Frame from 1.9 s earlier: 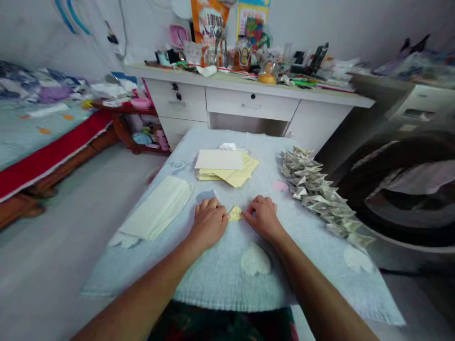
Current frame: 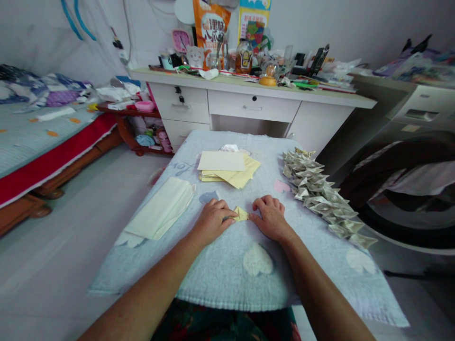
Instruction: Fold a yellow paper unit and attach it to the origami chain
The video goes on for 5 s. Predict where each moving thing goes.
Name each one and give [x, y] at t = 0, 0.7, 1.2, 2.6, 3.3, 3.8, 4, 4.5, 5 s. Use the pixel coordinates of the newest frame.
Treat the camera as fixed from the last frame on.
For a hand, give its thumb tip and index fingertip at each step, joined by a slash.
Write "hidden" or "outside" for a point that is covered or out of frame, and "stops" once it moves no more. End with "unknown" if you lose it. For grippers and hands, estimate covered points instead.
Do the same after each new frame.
left hand: [235, 220]/[239, 215] [238, 224]/[240, 215] [238, 219]/[244, 209] [236, 211]/[240, 201] [240, 215]/[234, 195] [243, 219]/[240, 210] [243, 223]/[241, 209] [237, 213]/[237, 212] [231, 214]/[233, 215]
right hand: [251, 215]/[253, 209] [244, 222]/[243, 214] [244, 217]/[244, 208] [247, 214]/[244, 206] [244, 211]/[245, 203] [239, 212]/[241, 217] [240, 211]/[241, 216] [246, 212]/[245, 203] [241, 224]/[237, 215]

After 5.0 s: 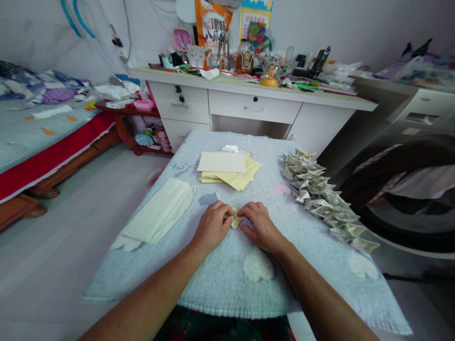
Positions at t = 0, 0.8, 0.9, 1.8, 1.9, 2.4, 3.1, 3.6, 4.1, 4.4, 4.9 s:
left hand: [231, 217]/[234, 217] [230, 218]/[232, 221] [230, 218]/[232, 221] [227, 215]/[226, 217] [227, 215]/[226, 217] [222, 210]/[224, 212] [232, 215]/[239, 213] [225, 216]/[232, 207] [229, 217]/[229, 218] [228, 215]/[228, 217] [227, 214]/[225, 217]
right hand: [241, 227]/[237, 218] [239, 218]/[238, 219] [239, 218]/[239, 219] [241, 215]/[242, 217] [241, 215]/[243, 217] [241, 215]/[243, 217] [243, 214]/[244, 214] [236, 218]/[241, 211] [239, 217]/[239, 218] stops

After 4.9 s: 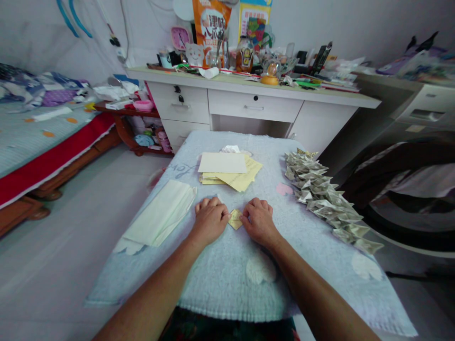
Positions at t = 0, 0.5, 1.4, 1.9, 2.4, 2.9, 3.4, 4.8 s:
small folded yellow paper: [235, 219] [235, 219] [236, 220] [235, 206] [239, 210] [238, 217] [235, 215] [234, 214]
left hand: [228, 216]/[226, 219] [229, 217]/[227, 213] [231, 218]/[235, 214] [231, 206]/[227, 205] [237, 216]/[237, 205] [229, 222]/[233, 224] [231, 223]/[234, 223] [229, 217]/[227, 217]
right hand: [242, 216]/[245, 218] [237, 217]/[244, 213] [237, 221]/[242, 215] [238, 216]/[242, 204] [243, 215]/[242, 215] [247, 221]/[242, 214] [242, 219]/[239, 221] [235, 215]/[244, 215]

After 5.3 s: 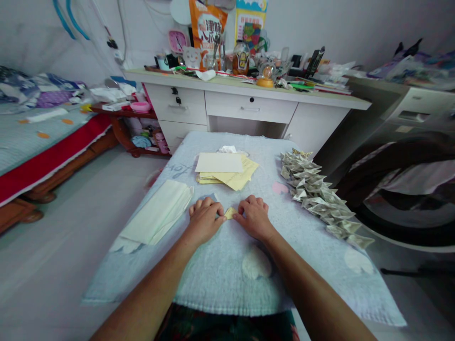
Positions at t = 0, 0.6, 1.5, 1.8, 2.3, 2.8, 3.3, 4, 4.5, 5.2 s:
left hand: [224, 218]/[221, 216] [224, 218]/[224, 215] [231, 214]/[230, 215] [229, 210]/[228, 203] [236, 218]/[239, 212] [236, 218]/[232, 208] [236, 215]/[234, 207] [236, 218]/[231, 200] [238, 217]/[233, 216] [236, 214]/[233, 211]
right hand: [234, 215]/[239, 214] [242, 213]/[240, 213] [235, 216]/[236, 208] [235, 213]/[237, 209] [235, 210]/[240, 210] [234, 212]/[242, 207] [236, 213]/[235, 209] [238, 211]/[237, 202] [234, 212]/[238, 215] [234, 212]/[235, 217]

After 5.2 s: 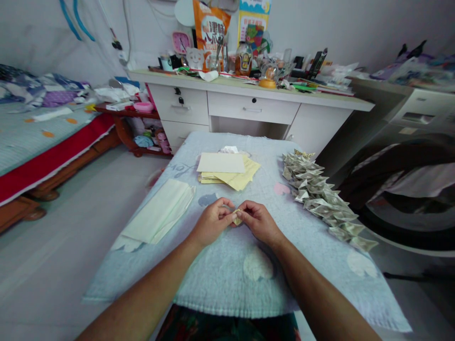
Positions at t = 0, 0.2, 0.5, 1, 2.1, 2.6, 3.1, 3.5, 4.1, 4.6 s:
left hand: [238, 214]/[234, 211] [234, 215]/[234, 211] [233, 215]/[235, 216] [228, 222]/[235, 221] [229, 220]/[231, 223] [227, 217]/[228, 219] [227, 217]/[227, 219] [227, 218]/[224, 220] [232, 215]/[230, 211] [232, 216]/[232, 212]
right hand: [236, 212]/[237, 217] [237, 214]/[240, 209] [244, 225]/[241, 218] [238, 223]/[235, 221] [237, 219]/[236, 220] [238, 216]/[238, 219] [238, 216]/[239, 219] stops

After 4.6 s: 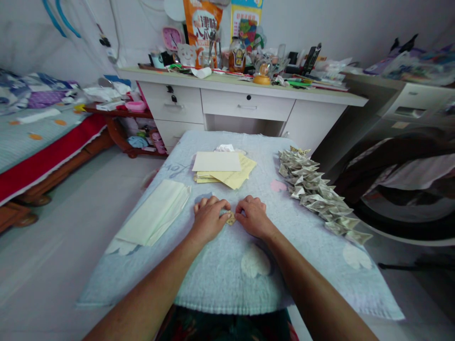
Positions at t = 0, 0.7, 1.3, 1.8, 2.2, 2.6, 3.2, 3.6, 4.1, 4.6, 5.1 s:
small folded yellow paper: [231, 218] [230, 218] [233, 208] [236, 213] [235, 215] [235, 218] [233, 218] stops
left hand: [229, 215]/[229, 211] [229, 215]/[232, 215] [231, 211]/[229, 209] [231, 213]/[232, 214] [228, 216]/[231, 216] [230, 220]/[232, 222] [232, 221]/[232, 224] [231, 220]/[232, 222] [230, 220]/[230, 221] [230, 217]/[230, 220] [229, 216]/[224, 219]
right hand: [236, 214]/[237, 214] [233, 218]/[235, 214] [231, 213]/[232, 209] [236, 214]/[233, 214] [241, 214]/[236, 215] [241, 219]/[236, 218] [236, 222]/[236, 224] [236, 220]/[235, 220] [234, 220]/[233, 222] [238, 217]/[237, 219] [238, 215]/[238, 216]

